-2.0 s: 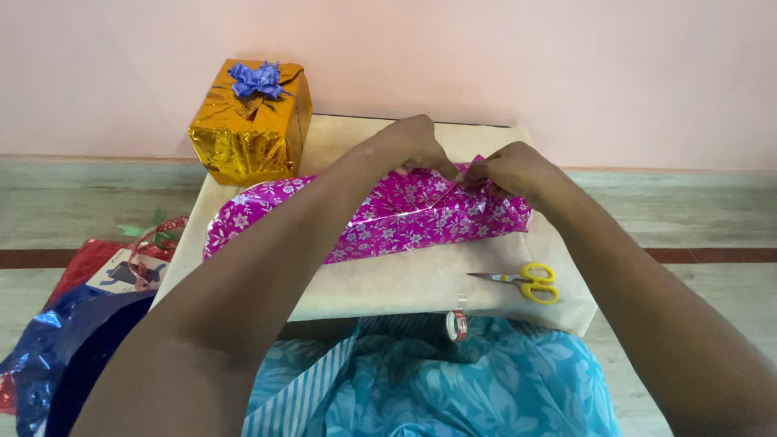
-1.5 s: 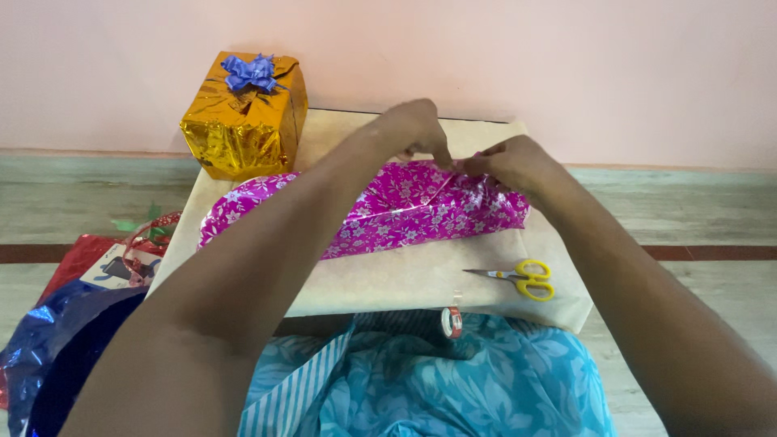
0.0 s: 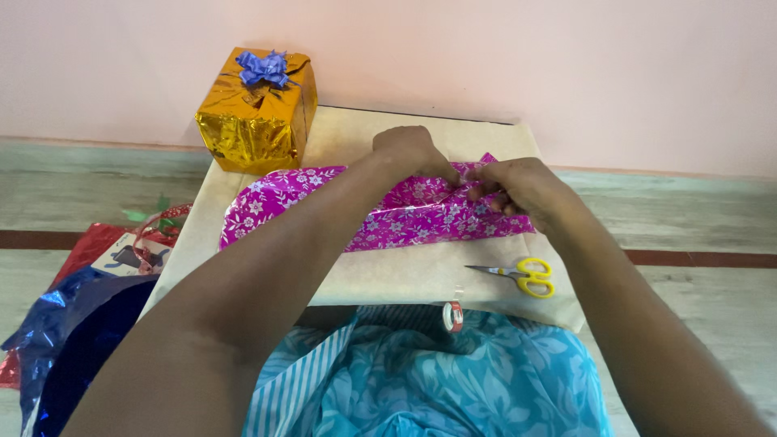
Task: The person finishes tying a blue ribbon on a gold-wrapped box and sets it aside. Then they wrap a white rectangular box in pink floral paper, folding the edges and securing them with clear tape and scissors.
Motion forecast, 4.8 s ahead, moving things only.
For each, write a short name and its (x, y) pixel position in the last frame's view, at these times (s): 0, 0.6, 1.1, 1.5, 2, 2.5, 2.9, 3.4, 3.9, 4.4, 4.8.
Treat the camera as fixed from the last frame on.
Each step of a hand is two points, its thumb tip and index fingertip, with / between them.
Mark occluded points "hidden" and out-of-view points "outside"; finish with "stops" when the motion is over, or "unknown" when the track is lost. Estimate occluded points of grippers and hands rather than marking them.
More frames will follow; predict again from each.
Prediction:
box wrapped in pink floral paper: (388, 208) (388, 208) (386, 208) (386, 208) (384, 206) (386, 205) (387, 204) (390, 204) (387, 214) (368, 209) (368, 209)
left hand: (455, 189)/(421, 169) (454, 189)/(422, 166) (455, 186)/(421, 165) (454, 191)/(417, 167) (447, 193)/(424, 167) (447, 191)/(423, 166) (449, 189)/(426, 166) (448, 184)/(417, 161) (433, 121)/(434, 138) (399, 163)/(425, 185) (397, 180)/(415, 180)
right hand: (477, 174)/(474, 189) (475, 181)/(476, 195) (459, 188)/(471, 199) (459, 188)/(471, 196) (455, 190)/(466, 199) (456, 194)/(460, 199) (478, 195)/(473, 188) (483, 201)/(467, 179) (489, 198)/(485, 179) (425, 203)/(436, 182) (447, 184)/(439, 185)

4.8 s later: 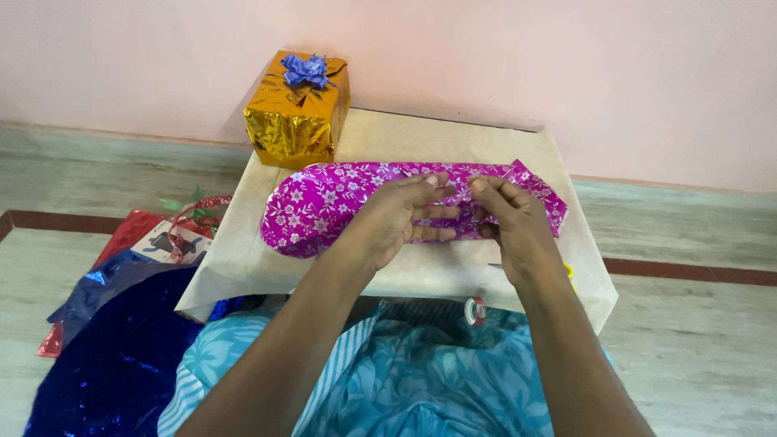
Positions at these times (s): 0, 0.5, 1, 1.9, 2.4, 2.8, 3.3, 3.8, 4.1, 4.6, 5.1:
strip of clear tape: (459, 183) (461, 211) (448, 225) (429, 243) (435, 246) (435, 247) (435, 256) stops
left hand: (436, 178)/(449, 180) (443, 218)/(448, 225) (432, 229)/(418, 219) (424, 246)/(403, 235) (424, 251)/(402, 235) (418, 252)/(394, 229) (428, 256)/(401, 237) (424, 255)/(418, 240) (428, 251)/(414, 242) (429, 252)/(411, 242) (421, 252)/(409, 248)
right hand: (481, 184)/(473, 185) (478, 203)/(469, 203) (468, 216)/(463, 215) (445, 240)/(438, 240) (453, 239)/(446, 247) (452, 243)/(445, 256) (445, 257)/(435, 263) (451, 258)/(440, 265) (469, 255)/(448, 255) (446, 265)/(442, 264) (459, 255)/(443, 261)

